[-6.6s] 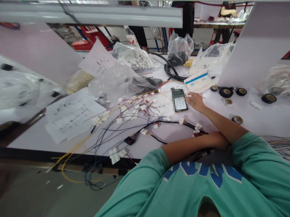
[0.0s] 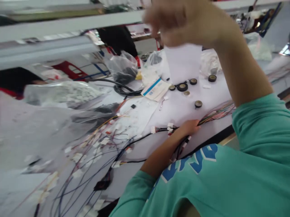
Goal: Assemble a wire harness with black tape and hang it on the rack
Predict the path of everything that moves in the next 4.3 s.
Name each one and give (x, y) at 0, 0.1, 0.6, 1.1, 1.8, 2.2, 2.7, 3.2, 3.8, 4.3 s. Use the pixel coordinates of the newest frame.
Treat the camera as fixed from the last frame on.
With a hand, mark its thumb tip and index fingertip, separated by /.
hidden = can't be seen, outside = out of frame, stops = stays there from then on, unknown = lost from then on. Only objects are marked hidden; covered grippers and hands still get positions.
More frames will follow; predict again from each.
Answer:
left hand: (199, 127)/(198, 126) (199, 127)/(198, 126) (198, 126)/(195, 126) (201, 126)/(196, 126) (199, 128)/(194, 129) (199, 128)/(194, 129) (200, 128)/(193, 131) (201, 127)/(192, 132) (198, 128)/(195, 127) (198, 127)/(191, 129)
right hand: (182, 57)/(166, 47) (204, 88)/(192, 79) (204, 115)/(197, 110) (204, 115)/(202, 115) (231, 109)/(229, 109) (231, 108)/(230, 110) (236, 109)/(229, 110) (238, 110)/(230, 111) (234, 111)/(229, 110) (235, 109)/(233, 111)

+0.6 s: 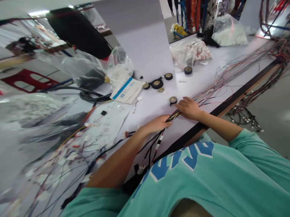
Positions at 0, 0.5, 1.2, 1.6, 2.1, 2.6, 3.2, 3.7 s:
left hand: (172, 123)/(170, 124) (174, 123)/(171, 124) (174, 125)/(170, 127) (174, 125)/(170, 127) (175, 125)/(169, 129) (176, 124)/(168, 130) (172, 126)/(172, 125) (173, 125)/(167, 127)
right hand: (179, 111)/(173, 107) (179, 111)/(180, 111) (208, 100)/(207, 100) (209, 99)/(208, 101) (213, 100)/(208, 101) (215, 100)/(209, 102) (210, 102)/(206, 102) (211, 100)/(210, 103)

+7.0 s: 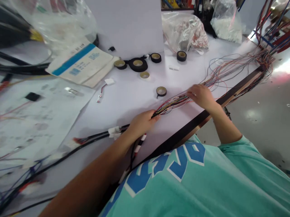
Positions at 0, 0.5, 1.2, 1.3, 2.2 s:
multicolored wire harness: (155, 114) (154, 116) (153, 107) stops
left hand: (159, 116)/(157, 118) (161, 119)/(158, 123) (159, 109)/(153, 113) (159, 108)/(153, 112) (156, 107)/(151, 113)
right hand: (182, 98)/(177, 99) (196, 97)/(196, 101) (199, 90)/(198, 90) (199, 89)/(199, 85) (190, 92)/(183, 90)

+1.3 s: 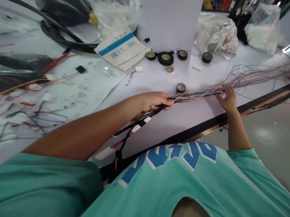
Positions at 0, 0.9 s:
right hand: (216, 95)/(217, 91) (206, 95)/(200, 92)

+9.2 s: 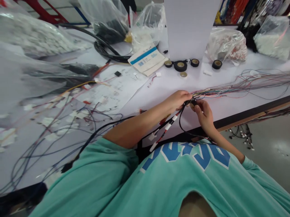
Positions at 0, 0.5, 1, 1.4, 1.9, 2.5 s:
multicolored wire harness: (188, 101) (190, 97) (192, 100) (197, 107) (195, 109) (193, 115)
black tape roll: (194, 103) (187, 93) (188, 90) (192, 103) (192, 109) (192, 114)
left hand: (191, 96)/(192, 100) (190, 94)/(191, 100) (192, 99)/(196, 99) (193, 111)/(193, 105) (190, 114)/(191, 110) (189, 118)/(190, 113)
right hand: (194, 106)/(195, 104) (190, 95)/(191, 95) (192, 100)/(193, 95) (205, 88)/(205, 92) (208, 90)/(206, 95) (226, 90)/(226, 94)

